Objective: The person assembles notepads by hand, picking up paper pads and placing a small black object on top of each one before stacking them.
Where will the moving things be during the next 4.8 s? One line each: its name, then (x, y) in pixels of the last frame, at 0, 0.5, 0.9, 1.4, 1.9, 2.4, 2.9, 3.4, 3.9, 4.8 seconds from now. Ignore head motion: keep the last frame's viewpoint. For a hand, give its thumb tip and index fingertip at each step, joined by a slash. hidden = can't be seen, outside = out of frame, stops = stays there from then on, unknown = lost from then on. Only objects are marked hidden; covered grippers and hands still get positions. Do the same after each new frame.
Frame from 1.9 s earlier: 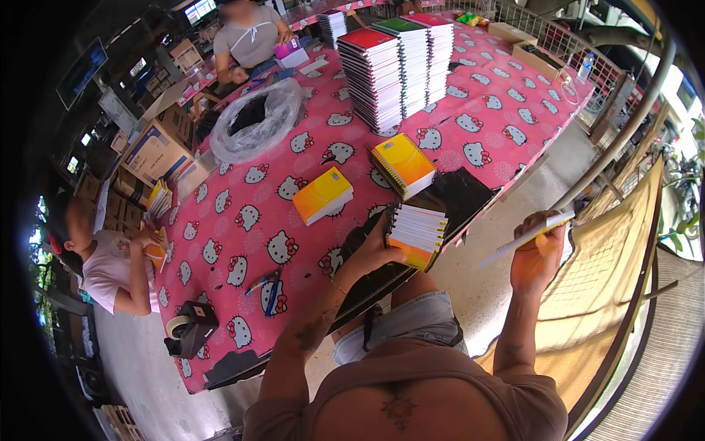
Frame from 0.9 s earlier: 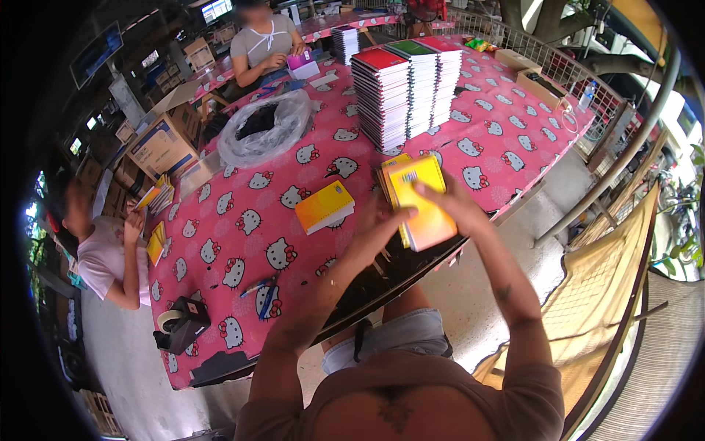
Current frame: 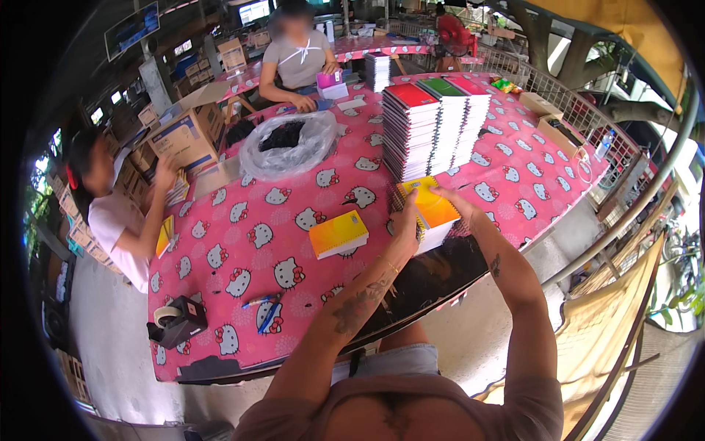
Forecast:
black tape dispenser: (178, 321) (178, 321) (178, 321) (174, 320) (171, 318) (177, 319) (168, 343) stops
yellow-orange paper pad: (337, 232) (337, 232) (337, 232) (337, 232) (337, 232) (337, 232) (337, 232) (337, 232) (345, 266) (358, 295)
black spiral coil: hidden hidden hidden hidden hidden hidden hidden hidden (260, 260) (282, 271)
left hand: (413, 191)/(413, 206) (341, 252)/(340, 239) (320, 261)/(312, 240) (202, 312)/(179, 300) (199, 311)/(184, 297) (181, 332)/(160, 298) (171, 337)/(154, 336) (238, 259)/(232, 255) (268, 269)/(265, 253) (287, 283)/(284, 268)
right hand: (434, 184)/(423, 194) (412, 230)/(402, 207) (369, 283)/(368, 259) (368, 299)/(364, 280) (370, 297)/(367, 282) (374, 295)/(369, 283) (372, 297)/(367, 284) (370, 281)/(366, 265) (359, 262)/(350, 254) (362, 300)/(358, 290)

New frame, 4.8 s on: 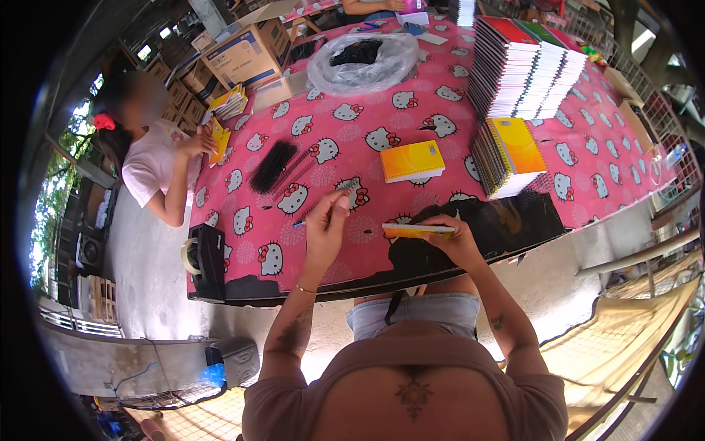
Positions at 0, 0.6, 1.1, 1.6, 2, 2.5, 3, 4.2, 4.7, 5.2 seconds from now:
yellow-orange paper pad: (420, 230) (418, 230) (417, 231) (419, 233) (426, 230) (427, 235) (428, 230) (427, 238) (435, 235) (511, 140)
black spiral coil: (342, 193) (345, 220) (352, 218) (364, 214) (372, 205) (385, 213) (406, 218) (426, 236) (440, 227) (495, 144)
left hand: (346, 206)/(345, 190) (370, 228)/(369, 220) (378, 231)/(380, 217) (398, 237)/(387, 205) (410, 238)/(397, 200) (418, 237)/(396, 193) (433, 247)/(422, 202) (435, 245)/(437, 234) (430, 237)/(438, 226) (491, 151)/(503, 150)
right hand: (424, 237)/(421, 225) (424, 233)/(419, 223) (424, 236)/(418, 224) (426, 233)/(423, 222) (432, 233)/(429, 219) (429, 237)/(425, 222) (429, 240)/(425, 223) (441, 251)/(441, 234) (452, 237)/(458, 228) (527, 168)/(535, 151)

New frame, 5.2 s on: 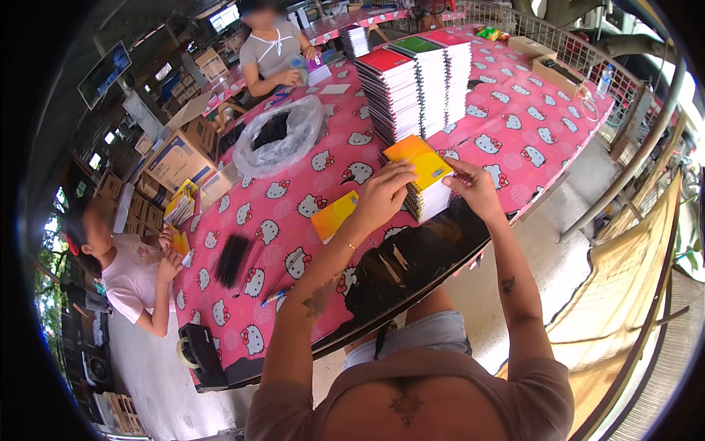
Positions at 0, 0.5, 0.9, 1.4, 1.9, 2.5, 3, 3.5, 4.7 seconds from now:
yellow-orange paper pad: (336, 215) (341, 211) (386, 260) (377, 266) (379, 265) (379, 268) (377, 267) (382, 272) (372, 274)
black spiral coil: hidden hidden hidden (312, 273) (314, 271) (319, 271) (320, 258) (342, 265) (362, 267)
left hand: (402, 180)/(413, 174) (344, 229)/(344, 217) (332, 250)/(330, 241) (338, 274)/(336, 264) (339, 272)/(335, 265) (348, 270)/(348, 258) (368, 276)/(336, 246) (377, 284)/(352, 251) (406, 310)/(393, 277)
right hand: (445, 179)/(449, 159) (455, 208)/(456, 190) (399, 259)/(400, 240) (390, 265)/(382, 257) (390, 266)/(384, 258) (392, 268)/(383, 261) (389, 263)/(384, 253) (389, 269)/(383, 259) (388, 279)/(385, 268)

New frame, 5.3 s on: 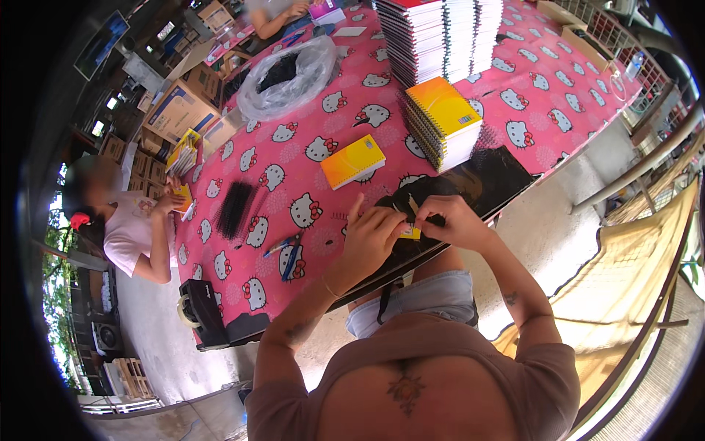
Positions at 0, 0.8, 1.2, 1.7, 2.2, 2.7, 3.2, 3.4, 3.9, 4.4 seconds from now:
yellow-orange paper pad: (392, 226) (439, 88) (443, 104) stops
yellow-orange paper pad: (352, 161) (352, 161) (356, 158) (396, 209) (395, 210) (394, 209) (394, 210) (394, 211) (393, 218) (401, 210)
black spiral coil: (391, 220) (422, 94) (425, 112) stops
black spiral coil: hidden hidden hidden hidden (320, 220) (322, 217) (330, 212) (330, 210) (337, 209) (356, 208)
left hand: (405, 225)/(402, 218) (431, 83)/(428, 72) (357, 162)/(359, 151) (358, 193)/(360, 182) (341, 218)/(339, 208) (348, 211)/(344, 204) (360, 210)/(358, 201) (364, 213)/(359, 201) (372, 216)/(364, 193) (399, 255)/(380, 216)
right hand: (422, 227)/(422, 221) (456, 100)/(458, 88) (461, 86)/(464, 71) (410, 209)/(411, 185) (405, 211)/(397, 201) (405, 212)/(396, 202) (409, 213)/(401, 205) (406, 214)/(399, 206) (408, 217)/(400, 207) (410, 211)/(404, 200)

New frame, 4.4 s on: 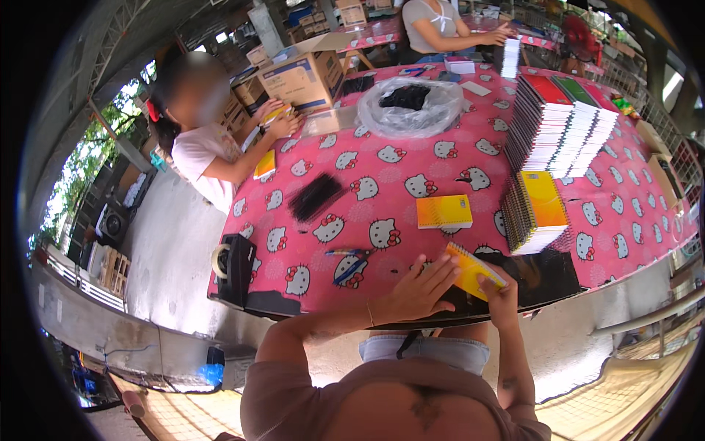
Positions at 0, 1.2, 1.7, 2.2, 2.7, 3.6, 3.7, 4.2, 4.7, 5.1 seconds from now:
yellow-orange paper pad: (473, 272) (463, 276) (463, 276) (458, 278) (456, 278) (464, 284) (464, 284) (464, 285) (464, 284) (554, 179)
black spiral coil: (436, 252) (454, 256) (449, 262) (454, 265) (457, 268) (466, 278) (465, 278) (467, 278) (467, 279) (535, 184)
left hand: (451, 309)/(453, 269) (461, 315)/(464, 272) (469, 304)/(473, 264) (464, 327)/(467, 286) (468, 327)/(473, 284) (475, 289)/(477, 280) (474, 289)/(477, 280) (475, 291)/(478, 282) (473, 291)/(482, 284) (532, 198)/(544, 194)
right hand: (479, 276)/(477, 264) (468, 282)/(465, 270) (466, 287)/(467, 272) (464, 290)/(464, 276) (464, 293)/(465, 278) (492, 296)/(491, 291) (491, 297)/(492, 294) (492, 295)/(492, 291) (491, 294)/(493, 290) (562, 231)/(572, 216)

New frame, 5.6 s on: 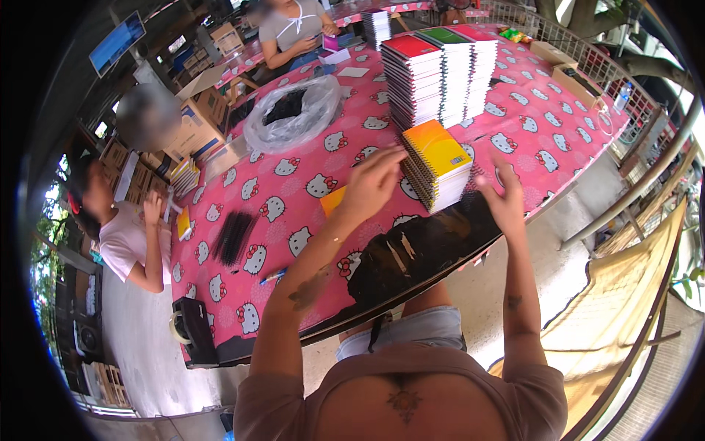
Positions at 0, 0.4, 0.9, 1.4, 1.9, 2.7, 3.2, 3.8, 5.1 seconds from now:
yellow-orange paper pad: (335, 201) (343, 197) (384, 257) (386, 249) (387, 249) (390, 248) (389, 250) (398, 253) (402, 254)
black spiral coil: hidden hidden (242, 241) (323, 253) (324, 254) (340, 232) (349, 238) (364, 232) (395, 249)
left hand: (394, 171)/(401, 159) (349, 218)/(348, 204) (251, 235)/(248, 231) (342, 250)/(343, 239) (346, 250)/(346, 245) (383, 263)/(358, 229) (384, 259)/(355, 216) (402, 274)/(376, 229) (413, 261)/(412, 243)
right hand: (482, 178)/(491, 155) (420, 233)/(422, 212) (400, 255)/(398, 243) (402, 252)/(395, 244) (401, 251)/(395, 244) (402, 250)/(398, 240) (398, 253)/(393, 243) (399, 256)/(392, 243) (406, 264)/(401, 251)

